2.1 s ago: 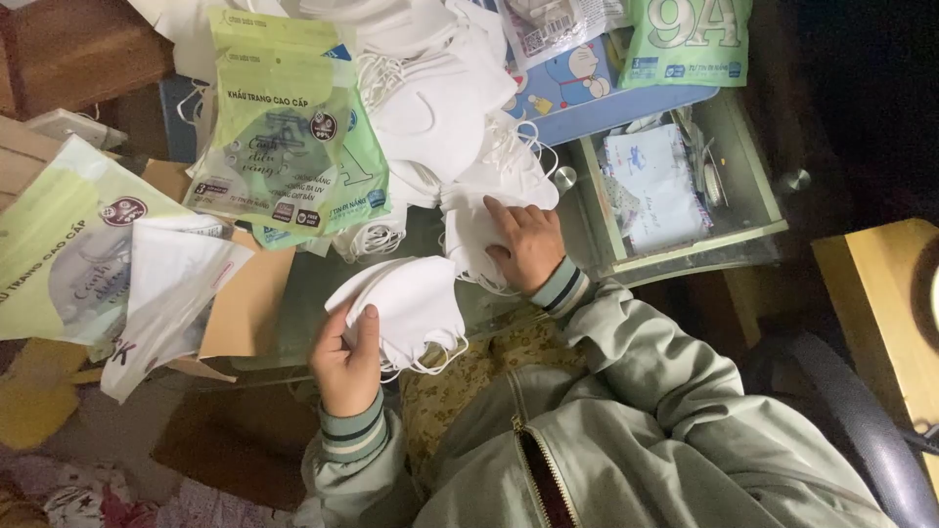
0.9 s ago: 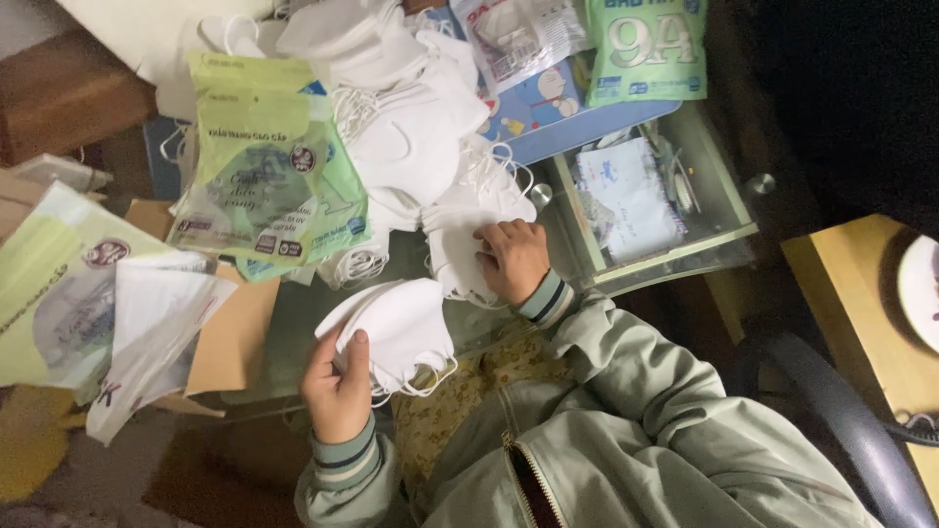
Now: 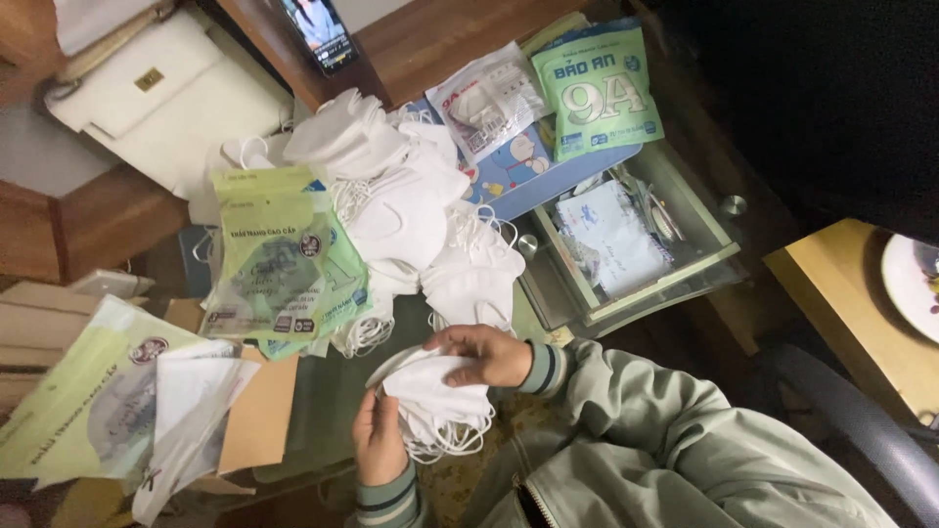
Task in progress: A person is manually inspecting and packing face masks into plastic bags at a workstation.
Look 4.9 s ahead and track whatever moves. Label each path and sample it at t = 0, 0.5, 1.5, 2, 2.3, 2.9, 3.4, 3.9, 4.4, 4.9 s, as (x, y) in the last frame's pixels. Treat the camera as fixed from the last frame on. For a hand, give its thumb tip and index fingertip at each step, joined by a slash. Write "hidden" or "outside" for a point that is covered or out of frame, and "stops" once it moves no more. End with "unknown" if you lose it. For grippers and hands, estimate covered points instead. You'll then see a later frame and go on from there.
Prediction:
stack of white face masks: (428, 393) (436, 398) (429, 413) (430, 404) (430, 397) (432, 398) (437, 428) (429, 371) stops
left hand: (388, 393)/(387, 380) (382, 385)/(395, 374) (408, 422)/(369, 405) (373, 433)/(394, 386) (368, 416)/(381, 378) (382, 419)/(390, 390) (353, 416)/(397, 368) (412, 380)/(413, 366) (401, 377)/(413, 358) (400, 377)/(406, 352)
right hand: (445, 383)/(425, 351) (446, 377)/(432, 348) (440, 394)/(444, 382) (451, 402)/(435, 349) (439, 387)/(435, 332) (441, 398)/(431, 337) (466, 435)/(444, 408) (451, 351)/(431, 312) (455, 361)/(439, 344) (452, 351)/(436, 325)

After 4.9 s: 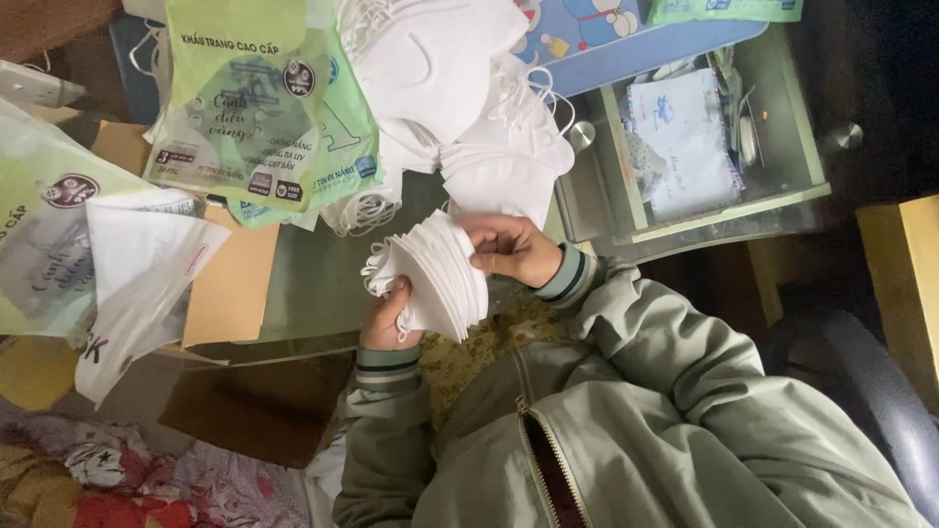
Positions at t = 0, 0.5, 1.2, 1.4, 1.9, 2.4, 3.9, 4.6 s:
right hand: (470, 259)/(454, 225) (467, 265)/(454, 242) (471, 264)/(455, 207) (472, 256)/(448, 232) (474, 263)/(457, 220) (472, 266)/(453, 227) (467, 261)/(452, 205) (466, 262)/(447, 216)

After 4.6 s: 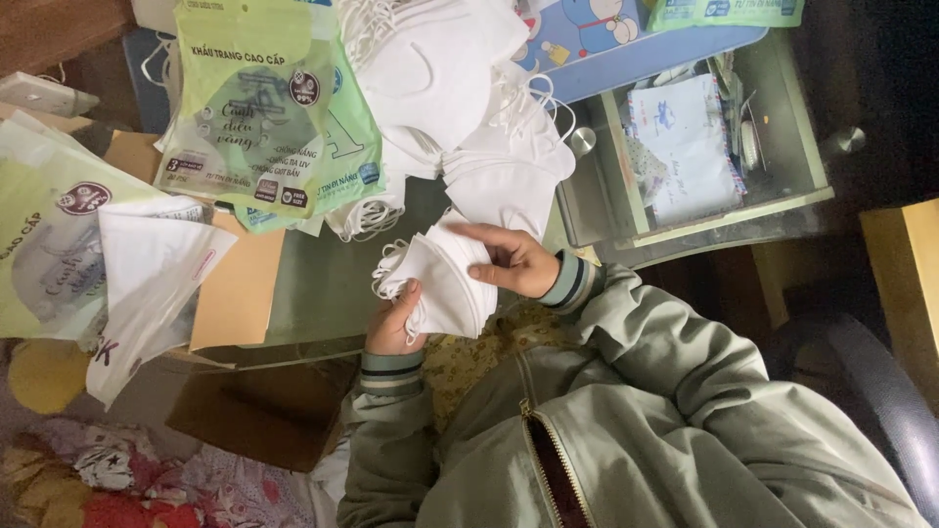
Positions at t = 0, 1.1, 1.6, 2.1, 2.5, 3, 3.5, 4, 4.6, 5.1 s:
stack of white face masks: (445, 280) (448, 305) (446, 283) (440, 273) (533, 226) (541, 215) (572, 201) (581, 187) (581, 190) (597, 206)
yellow-green plastic mask bag: (249, 109) (249, 109) (249, 109) (249, 109) (249, 109) (243, 116) (478, 227) (452, 278) (439, 270) (461, 268)
left hand: (397, 287)/(416, 275) (440, 318)/(421, 285) (442, 355)/(393, 252) (450, 300)/(420, 262) (400, 266)/(376, 222) (330, 133)/(276, 80) (472, 282)/(486, 259) (422, 342)/(439, 296) (477, 299)/(477, 294) (515, 293)/(489, 267)
right hand: (469, 269)/(450, 223) (463, 305)/(442, 254) (473, 289)/(469, 257) (486, 293)/(480, 224) (546, 223)/(558, 183) (555, 211)/(564, 176) (587, 203)/(582, 171) (598, 190)/(592, 159) (593, 182)/(594, 164) (605, 199)/(605, 162)

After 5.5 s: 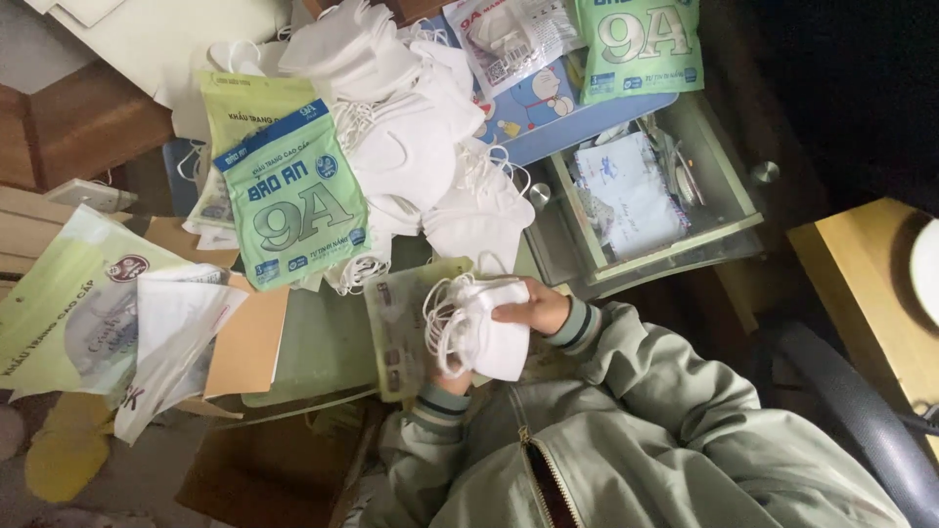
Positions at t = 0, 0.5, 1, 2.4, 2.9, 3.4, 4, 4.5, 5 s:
yellow-green plastic mask bag: (418, 326) (420, 323) (406, 370) (434, 330) (452, 311) (566, 52) (561, 58) stops
small pile of white face masks: (474, 235) (474, 235) (474, 235) (474, 235) (474, 235) (474, 235) (454, 263) (447, 286) (415, 265)
left hand: (487, 312)/(478, 302) (463, 341)/(450, 313) (493, 352)/(485, 322) (377, 348)/(386, 386) (395, 326)/(408, 315) (406, 338)/(412, 321) (412, 320)/(415, 307) (408, 304)/(411, 296) (421, 317)/(413, 294)
right hand: (487, 312)/(474, 297) (469, 321)/(468, 302) (451, 341)/(459, 335) (493, 315)/(491, 223) (509, 337)/(487, 305) (585, 60)/(605, 43) (479, 274)/(473, 222) (478, 292)/(472, 242) (469, 323)/(471, 311)

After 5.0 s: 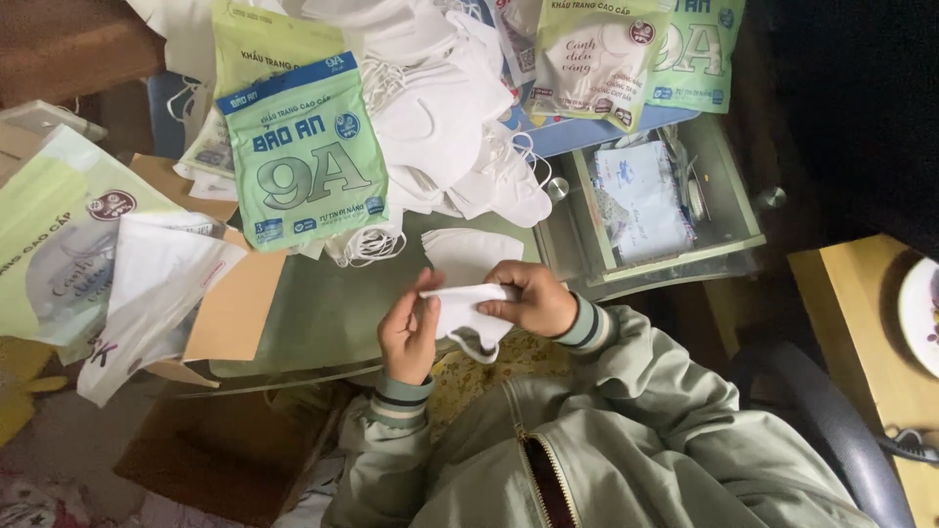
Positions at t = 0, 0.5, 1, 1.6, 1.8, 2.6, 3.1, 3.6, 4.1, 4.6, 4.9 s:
white face masks: (469, 311) (443, 305) (446, 298) (450, 295) (451, 304) (444, 296) (454, 307) (459, 306) (463, 298) (465, 296) (450, 303)
white face mask: hidden hidden (473, 240) (487, 243) (497, 268) (506, 293) hidden hidden hidden hidden hidden
white face mask: hidden hidden hidden hidden hidden hidden hidden hidden hidden (508, 234) (476, 296)
left hand: (434, 298)/(427, 273) (398, 295)/(404, 296) (404, 286)/(407, 289) (410, 287)/(414, 284) (409, 287)/(416, 281) (408, 286)/(419, 283) (413, 291)/(428, 285) (427, 299)/(434, 292) (417, 293)/(427, 285) (419, 295)/(430, 289) (414, 288)/(425, 274)
right hand: (481, 309)/(484, 298) (468, 275)/(477, 221) (478, 249)/(478, 217) (510, 220)/(510, 213) (517, 236)/(519, 233) (526, 253)/(527, 249) (468, 275)/(470, 272) (463, 277)/(465, 274) (487, 238)/(501, 193) (543, 218)/(544, 214) (491, 263)/(498, 259)

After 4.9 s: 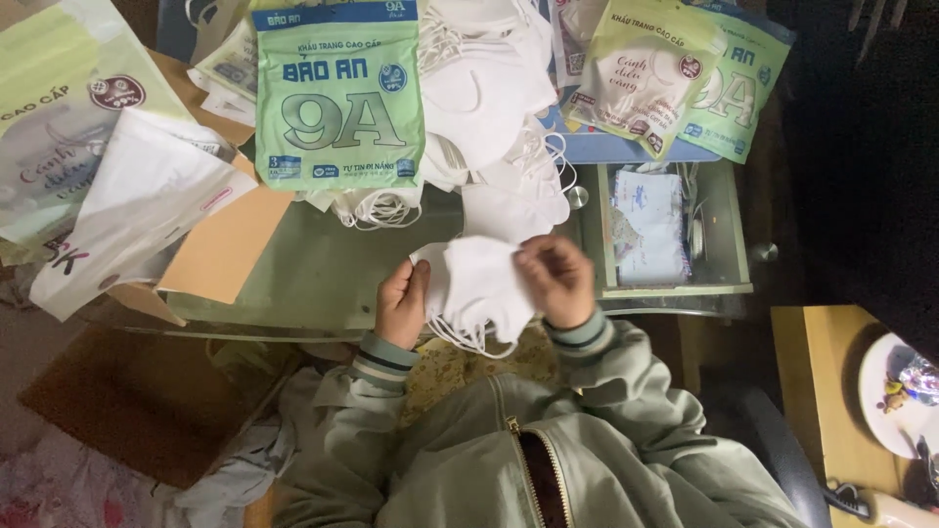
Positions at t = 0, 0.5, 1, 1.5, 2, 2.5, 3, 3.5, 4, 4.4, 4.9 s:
white face mask: (489, 283) (462, 276) (492, 274) hidden hidden hidden hidden hidden hidden hidden hidden
left hand: (419, 263)/(431, 251) (411, 264)/(431, 284) (413, 257)/(427, 288) (433, 269)/(440, 279) (430, 268)/(436, 274) (423, 269)/(430, 273) (412, 263)/(430, 269) (423, 271)/(426, 260) (430, 272)/(442, 254) (421, 264)/(436, 250) (426, 268)/(431, 266)
right hand: (512, 253)/(519, 250) (485, 248)/(492, 248) (532, 244)/(535, 241) (479, 262)/(485, 256) (502, 242)/(535, 186) (582, 217)/(588, 211) (479, 267)/(484, 264) (504, 238)/(532, 192) (507, 237)/(525, 203) (564, 233)/(564, 227) (493, 258)/(495, 250)

